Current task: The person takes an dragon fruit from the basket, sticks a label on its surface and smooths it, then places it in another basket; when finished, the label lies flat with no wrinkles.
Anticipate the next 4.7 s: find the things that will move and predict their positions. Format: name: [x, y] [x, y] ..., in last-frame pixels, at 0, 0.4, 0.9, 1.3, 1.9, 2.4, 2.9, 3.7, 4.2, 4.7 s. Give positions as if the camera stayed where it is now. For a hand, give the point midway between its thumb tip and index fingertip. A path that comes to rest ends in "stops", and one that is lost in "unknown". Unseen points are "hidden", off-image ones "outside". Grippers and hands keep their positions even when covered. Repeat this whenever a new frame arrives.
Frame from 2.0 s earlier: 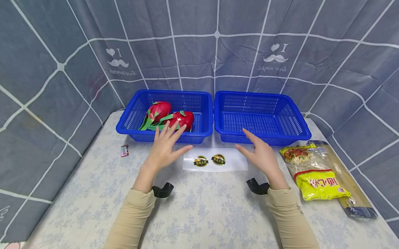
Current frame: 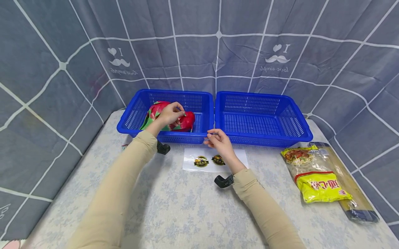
red dragon fruit: [184, 122] [183, 122] [179, 120] [174, 106] [211, 156] [214, 186] [211, 187] [211, 193] stops
left hand: [181, 112] [181, 112] [175, 107] [166, 91] [207, 142] [215, 175] [204, 175] [203, 188] [203, 183] [188, 158]
right hand: [206, 133] [206, 133] [206, 133] [213, 134] [223, 145] [223, 177] [225, 180] [223, 191] [224, 187] [230, 158]

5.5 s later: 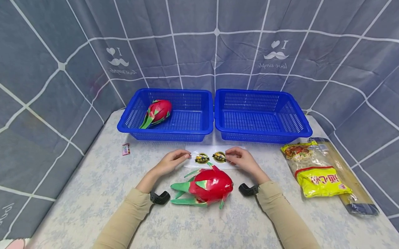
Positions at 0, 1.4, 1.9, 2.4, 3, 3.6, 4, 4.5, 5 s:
round black and gold label: [219, 157] [221, 171] [216, 183] stops
left hand: [187, 156] [196, 158] [206, 183] [211, 184] stops
right hand: [224, 155] [225, 164] [217, 177] [216, 182] [215, 182] [215, 186] [214, 184] [215, 184] [212, 184]

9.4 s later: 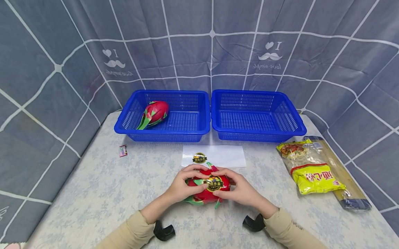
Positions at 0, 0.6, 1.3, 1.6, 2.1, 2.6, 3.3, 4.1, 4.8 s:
red dragon fruit: [208, 186] [208, 187] [223, 188] [244, 156] [248, 109] [238, 118] stops
round black and gold label: [214, 183] [214, 184] [232, 181] [261, 151] [255, 107] [241, 114] [242, 116] stops
left hand: [205, 183] [205, 185] [193, 169] [198, 161] [224, 139] [224, 135] [189, 108] [154, 97] [151, 107]
right hand: [211, 184] [211, 184] [230, 180] [258, 150] [254, 105] [241, 114] [234, 112] [204, 131] [201, 132]

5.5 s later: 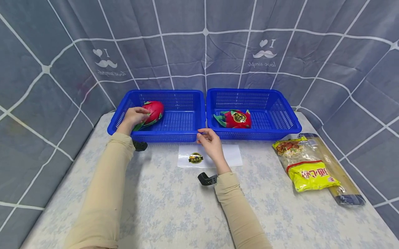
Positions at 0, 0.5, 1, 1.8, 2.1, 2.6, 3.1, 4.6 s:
red dragon fruit: [152, 113] [152, 113] [158, 109] [201, 144] [207, 170] [205, 181] [204, 176] [202, 184]
left hand: [146, 114] [146, 113] [147, 105] [184, 145] [192, 178] [191, 191] [191, 169] [193, 176]
right hand: [196, 133] [196, 133] [196, 133] [216, 139] [218, 165] [215, 177] stops

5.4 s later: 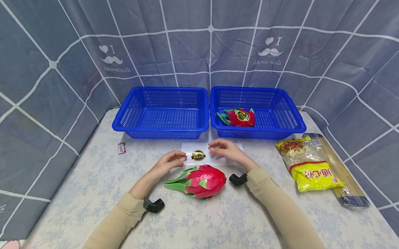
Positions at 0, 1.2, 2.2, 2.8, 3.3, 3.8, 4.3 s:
round black and gold label: [198, 156] [205, 151] [215, 174] [211, 174] stops
left hand: [182, 159] [182, 158] [200, 177] [200, 178] [200, 179] [201, 174] [203, 176]
right hand: [208, 148] [207, 150] [215, 168] [211, 170] [206, 174] [207, 178] [209, 171]

